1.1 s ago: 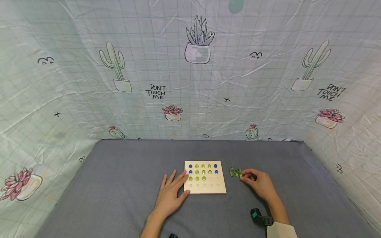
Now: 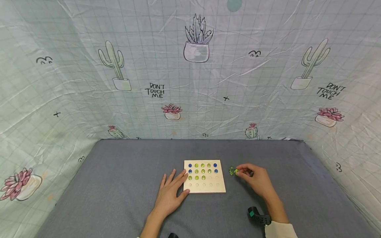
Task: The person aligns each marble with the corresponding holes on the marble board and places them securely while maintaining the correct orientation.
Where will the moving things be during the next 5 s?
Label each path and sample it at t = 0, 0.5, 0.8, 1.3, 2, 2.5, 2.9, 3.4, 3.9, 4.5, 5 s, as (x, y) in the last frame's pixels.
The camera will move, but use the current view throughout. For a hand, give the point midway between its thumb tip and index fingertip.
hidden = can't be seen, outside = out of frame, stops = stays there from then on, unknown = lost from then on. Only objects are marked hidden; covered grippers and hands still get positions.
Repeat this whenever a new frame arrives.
green glass marble: (236, 171) (230, 170) (226, 170) (222, 171) (216, 174) (212, 176) stops
right hand: (236, 172) (230, 173) (225, 173) (221, 173) (214, 176) (211, 178) stops

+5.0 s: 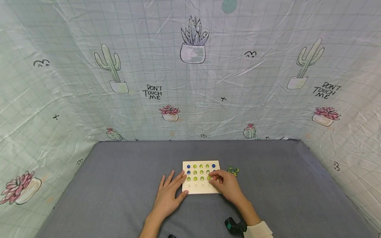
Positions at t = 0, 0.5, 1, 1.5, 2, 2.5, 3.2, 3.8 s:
right hand: (208, 180) (216, 176) (227, 171) (233, 171) (236, 172) (236, 174) (234, 176) (234, 177)

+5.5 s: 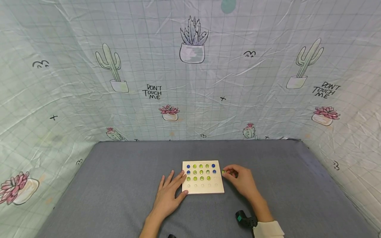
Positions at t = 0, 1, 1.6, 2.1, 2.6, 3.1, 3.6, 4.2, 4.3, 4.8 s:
green glass marble: (223, 173) (215, 177) stops
right hand: (222, 174) (214, 179) (214, 179) (214, 179) (214, 179) (215, 178) (218, 176) (227, 171) (229, 170) (236, 169)

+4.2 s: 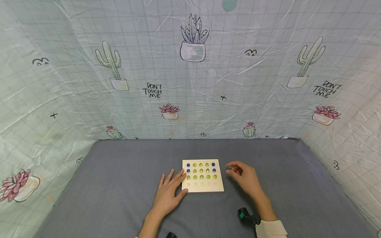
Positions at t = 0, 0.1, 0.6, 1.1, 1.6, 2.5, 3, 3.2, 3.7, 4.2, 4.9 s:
right hand: (226, 170) (229, 169) (236, 168) (231, 173) (229, 174) (229, 176) (229, 177) (229, 176) (229, 176) (229, 175) (226, 171)

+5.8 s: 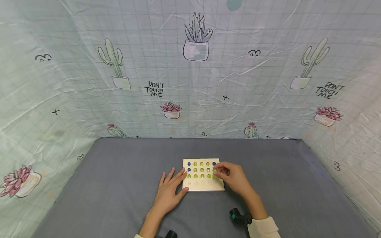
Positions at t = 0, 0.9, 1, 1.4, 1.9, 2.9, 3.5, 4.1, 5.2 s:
green glass marble: (214, 171) (193, 176) (192, 177) (190, 182) stops
right hand: (213, 172) (191, 177) (190, 179) (187, 184) (187, 185) (187, 185) (188, 185) (197, 177) (225, 170)

